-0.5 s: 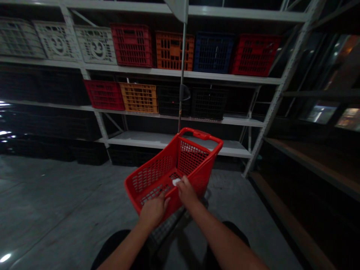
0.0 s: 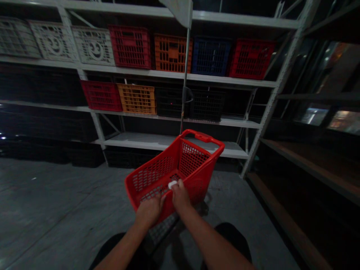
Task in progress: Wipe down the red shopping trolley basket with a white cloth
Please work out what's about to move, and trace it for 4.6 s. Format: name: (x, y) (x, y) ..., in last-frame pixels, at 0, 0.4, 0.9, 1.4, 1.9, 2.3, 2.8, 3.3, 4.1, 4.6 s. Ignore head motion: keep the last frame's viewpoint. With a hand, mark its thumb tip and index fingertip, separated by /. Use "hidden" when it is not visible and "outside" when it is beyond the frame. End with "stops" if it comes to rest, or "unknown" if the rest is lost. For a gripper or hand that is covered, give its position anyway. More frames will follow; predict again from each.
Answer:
red shopping trolley: (174, 180) (173, 181) (173, 181) (173, 182) (166, 180) (163, 175) stops
white cloth: (177, 181) (180, 178) (183, 175) (206, 164) (219, 160) (203, 167) (190, 173) (192, 173) (217, 168) (210, 158)
left hand: (164, 197)/(159, 199) (155, 196)/(150, 199) (155, 195)/(151, 198) (153, 194)/(149, 195) (150, 182)/(147, 186) (182, 167)/(176, 175) (184, 169)/(177, 176) (185, 169)/(179, 177) (183, 171)/(177, 178) (183, 172)/(177, 179)

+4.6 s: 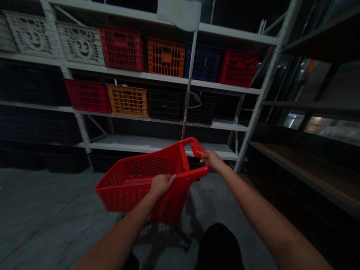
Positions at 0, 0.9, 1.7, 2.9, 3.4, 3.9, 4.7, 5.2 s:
red shopping trolley: (153, 181) (150, 181) (154, 180) (152, 179) (152, 179) (150, 178) (158, 177) (166, 175)
white cloth: (202, 160) (202, 165) (193, 184) (195, 152) (188, 154) (180, 161) (194, 156) (180, 173)
left hand: (175, 175)/(169, 182) (170, 176)/(162, 182) (189, 167)/(188, 175) (189, 187)/(179, 185) (187, 190)/(177, 187) (182, 192)/(172, 189) (170, 187)/(162, 182) (162, 180)/(156, 180)
right hand: (203, 159)/(201, 162) (205, 166)/(202, 168) (195, 188)/(193, 186) (197, 152)/(195, 153) (191, 153)/(187, 155) (183, 161)/(180, 164) (196, 156)/(194, 159) (182, 183)/(174, 178)

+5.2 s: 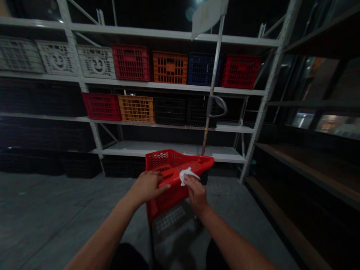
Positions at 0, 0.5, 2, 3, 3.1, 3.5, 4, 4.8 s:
white cloth: (187, 175) (206, 174) (186, 161) (200, 159) (199, 160) (198, 163) (198, 168) (211, 169)
left hand: (171, 182)/(165, 182) (182, 172)/(170, 175) (171, 174)/(158, 173) (172, 174)/(160, 171) (172, 174)/(160, 171) (173, 173)/(160, 171) (170, 174)/(159, 171) (166, 173)/(157, 169)
right hand: (190, 186)/(181, 180) (205, 182)/(202, 176) (186, 163)/(190, 170) (202, 164)/(202, 166) (202, 164)/(201, 166) (201, 164)/(202, 165) (200, 177)/(194, 171) (210, 182)/(206, 178)

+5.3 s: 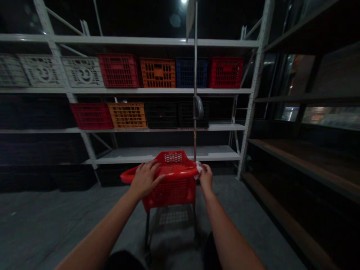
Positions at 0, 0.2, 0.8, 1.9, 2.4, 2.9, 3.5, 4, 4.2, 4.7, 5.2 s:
red shopping trolley: (168, 179) (166, 179) (166, 178) (163, 181) (164, 182) (167, 187) (166, 187) (168, 188) (170, 187) (175, 184) (177, 186)
white cloth: (199, 168) (202, 167) (200, 170) (188, 179) (183, 170) (174, 173) (167, 176) (163, 157) (161, 151) (156, 168) (176, 178)
left hand: (164, 175)/(161, 164) (179, 166)/(174, 164) (178, 165)/(172, 168) (166, 170)/(165, 171) (155, 171)/(156, 169) (172, 183)/(164, 189) (163, 185)/(156, 191) (160, 184)/(155, 190) (159, 184)/(154, 190) (150, 179)/(149, 183) (150, 173)/(145, 180)
right hand: (199, 166)/(200, 165) (200, 165)/(199, 167) (200, 166)/(199, 169) (190, 175)/(193, 176) (184, 167)/(186, 167) (177, 173)/(177, 173) (168, 177)/(171, 170) (162, 158)/(166, 150) (161, 148)/(166, 144) (157, 170)/(163, 166) (183, 182)/(178, 179)

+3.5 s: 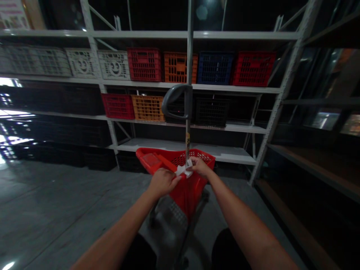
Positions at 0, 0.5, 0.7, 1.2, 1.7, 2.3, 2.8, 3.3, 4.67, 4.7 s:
red shopping trolley: (183, 180) (185, 181) (187, 181) (191, 179) (193, 181) (192, 177) (194, 179) (193, 178) (188, 183) (188, 183)
white cloth: (184, 170) (184, 150) (182, 145) (175, 160) (191, 173) (198, 173) (174, 170) (194, 174) (232, 189) (231, 188)
left hand: (181, 178)/(173, 182) (178, 176)/(172, 181) (178, 176)/(171, 181) (169, 170)/(167, 174) (169, 164)/(163, 170) (161, 161)/(157, 167) (161, 161)/(157, 167) (161, 161)/(156, 168) (154, 164)/(150, 168) (154, 164)/(150, 168)
right hand: (186, 171)/(188, 164) (183, 152)/(186, 144) (183, 141)/(187, 139) (175, 163)/(182, 159) (198, 178)/(193, 174) (202, 180)/(197, 175) (178, 168)/(175, 166) (196, 178)/(192, 176) (234, 192)/(230, 187) (235, 192)/(230, 188)

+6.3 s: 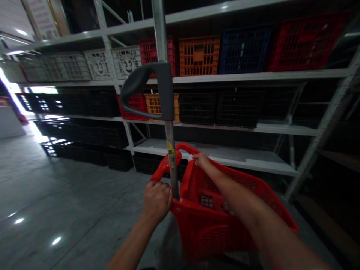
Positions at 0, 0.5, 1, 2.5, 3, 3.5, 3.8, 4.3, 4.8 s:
red shopping trolley: (222, 210) (221, 209) (217, 208) (217, 221) stops
white cloth: (184, 180) (184, 191) (239, 208) outside outside outside outside outside outside
left hand: (172, 189)/(170, 195) (175, 187)/(171, 192) (176, 184)/(171, 189) outside unknown

